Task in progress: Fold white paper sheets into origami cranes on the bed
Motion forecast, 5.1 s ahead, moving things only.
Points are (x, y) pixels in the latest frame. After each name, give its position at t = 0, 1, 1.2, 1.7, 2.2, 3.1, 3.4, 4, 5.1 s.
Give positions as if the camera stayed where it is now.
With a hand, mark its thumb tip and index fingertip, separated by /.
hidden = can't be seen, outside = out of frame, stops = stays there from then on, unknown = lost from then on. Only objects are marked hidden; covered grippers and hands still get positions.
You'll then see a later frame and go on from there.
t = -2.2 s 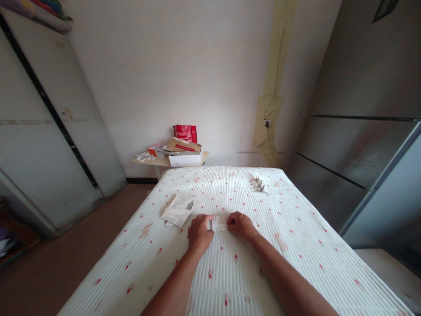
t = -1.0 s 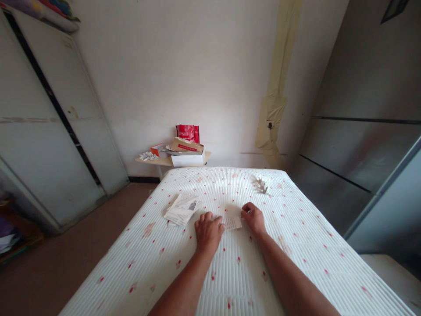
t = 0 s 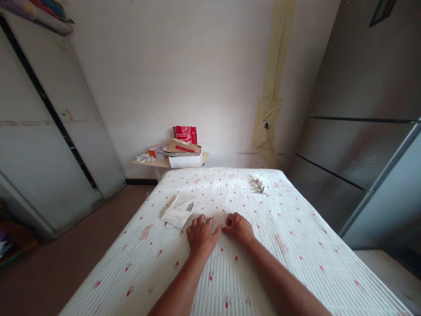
small printed white paper sheet: (219, 223) (224, 223) (223, 223) (224, 223) (224, 224) (222, 223) (225, 230) (226, 224) (223, 224)
left hand: (216, 226)/(213, 219) (215, 231)/(210, 219) (215, 231)/(211, 219) (216, 233)/(211, 219) (215, 233)/(214, 220) (207, 229)/(214, 226) (204, 232)/(215, 230) (219, 237)/(227, 237) (213, 234)/(218, 235)
right hand: (227, 227)/(228, 226) (237, 231)/(234, 215) (236, 231)/(234, 214) (235, 232)/(232, 215) (236, 232)/(232, 215) (234, 237)/(232, 233) (237, 229)/(230, 229) (240, 235)/(231, 223) (239, 232)/(233, 232)

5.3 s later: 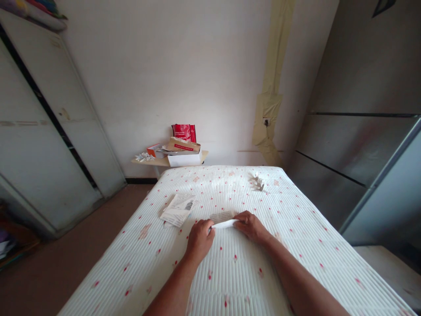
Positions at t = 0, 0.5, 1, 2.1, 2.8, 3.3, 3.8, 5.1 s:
left hand: (211, 228)/(214, 228) (210, 219)/(211, 219) (211, 219)/(211, 216) (217, 222)/(216, 216) (218, 224)/(217, 215) (213, 225)/(215, 215) (214, 225)/(215, 215) (219, 223)/(218, 213)
right hand: (236, 222)/(235, 227) (231, 213)/(232, 215) (232, 214)/(232, 214) (233, 216)/(232, 218) (229, 223)/(231, 215) (240, 223)/(234, 214) (227, 221)/(225, 221) (230, 222)/(230, 222)

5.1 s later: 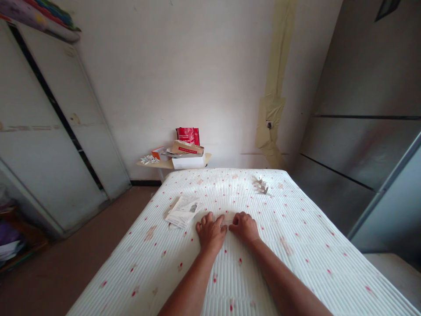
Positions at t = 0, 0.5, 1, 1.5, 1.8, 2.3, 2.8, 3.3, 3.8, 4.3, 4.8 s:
left hand: (223, 226)/(223, 216) (214, 230)/(219, 218) (217, 226)/(219, 218) (211, 228)/(214, 217) (216, 227)/(214, 215) (215, 228)/(215, 218) (213, 227)/(216, 223) (215, 227)/(220, 226) (221, 228)/(225, 227) (223, 227)/(224, 229) (226, 226)/(225, 229)
right hand: (234, 225)/(235, 225) (246, 224)/(239, 224) (224, 226)/(223, 213) (235, 224)/(232, 212) (235, 227)/(233, 209) (239, 226)/(232, 208) (243, 229)/(236, 226) (241, 228)/(238, 229) (236, 228)/(235, 229) (234, 228)/(233, 226) (231, 228)/(231, 230)

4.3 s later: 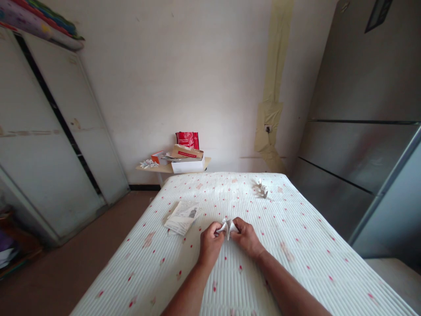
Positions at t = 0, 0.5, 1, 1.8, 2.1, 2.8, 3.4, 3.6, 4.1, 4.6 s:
small printed white paper sheet: (228, 226) (229, 229) (227, 229) (227, 228) (225, 226) (225, 226) (224, 227) (226, 230) (230, 238) (230, 238)
left hand: (223, 232)/(223, 234) (225, 232)/(225, 235) (227, 234)/(227, 233) (224, 233)/(225, 230) (224, 231)/(224, 229) (226, 235)/(221, 216) (224, 233)/(219, 216) (226, 236)/(220, 215) (225, 240)/(225, 220) (223, 244)/(224, 231)
right hand: (233, 233)/(233, 232) (231, 234)/(231, 236) (231, 234)/(231, 235) (226, 232)/(230, 236) (228, 230)/(232, 224) (228, 230)/(234, 231) (229, 227)/(234, 220) (228, 229)/(231, 219) (235, 234)/(233, 231) (234, 238)/(233, 231)

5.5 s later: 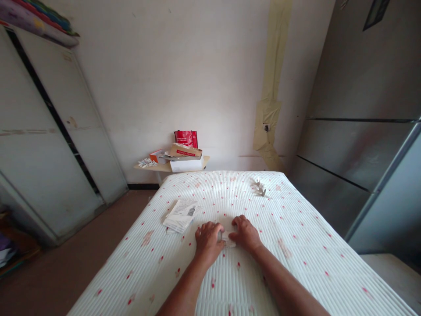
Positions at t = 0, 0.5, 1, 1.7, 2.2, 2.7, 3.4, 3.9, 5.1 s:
left hand: (222, 242)/(223, 233) (224, 243)/(225, 232) (224, 244)/(226, 232) (222, 246)/(225, 231) (222, 246)/(224, 232) (222, 246)/(224, 231) (219, 244)/(221, 239) (216, 256)/(226, 251) (216, 256)/(225, 250)
right hand: (235, 235)/(234, 227) (233, 230)/(235, 225) (235, 239)/(234, 225) (232, 248)/(231, 226) (235, 242)/(233, 224) (234, 239)/(232, 224) (231, 238)/(223, 242) (225, 243)/(225, 235) (229, 227)/(229, 229)

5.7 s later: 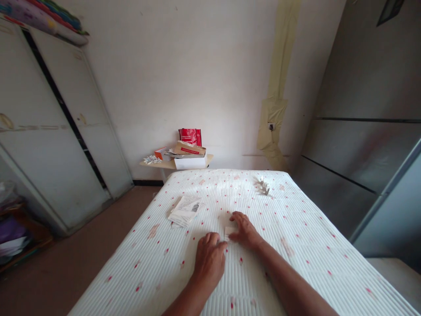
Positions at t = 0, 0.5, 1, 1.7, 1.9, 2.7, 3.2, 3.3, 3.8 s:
left hand: (220, 250)/(228, 248) (222, 251)/(231, 246) (220, 251)/(231, 243) (220, 250)/(230, 246) (224, 244)/(229, 246) (227, 243)/(229, 235) (224, 240)/(229, 231) (223, 238)/(229, 229) (221, 239)/(228, 227)
right hand: (233, 238)/(230, 222) (241, 224)/(239, 214) (241, 240)/(234, 220) (243, 237)/(235, 221) (249, 234)/(239, 221) (240, 237)/(235, 230) (240, 243)/(234, 237) stops

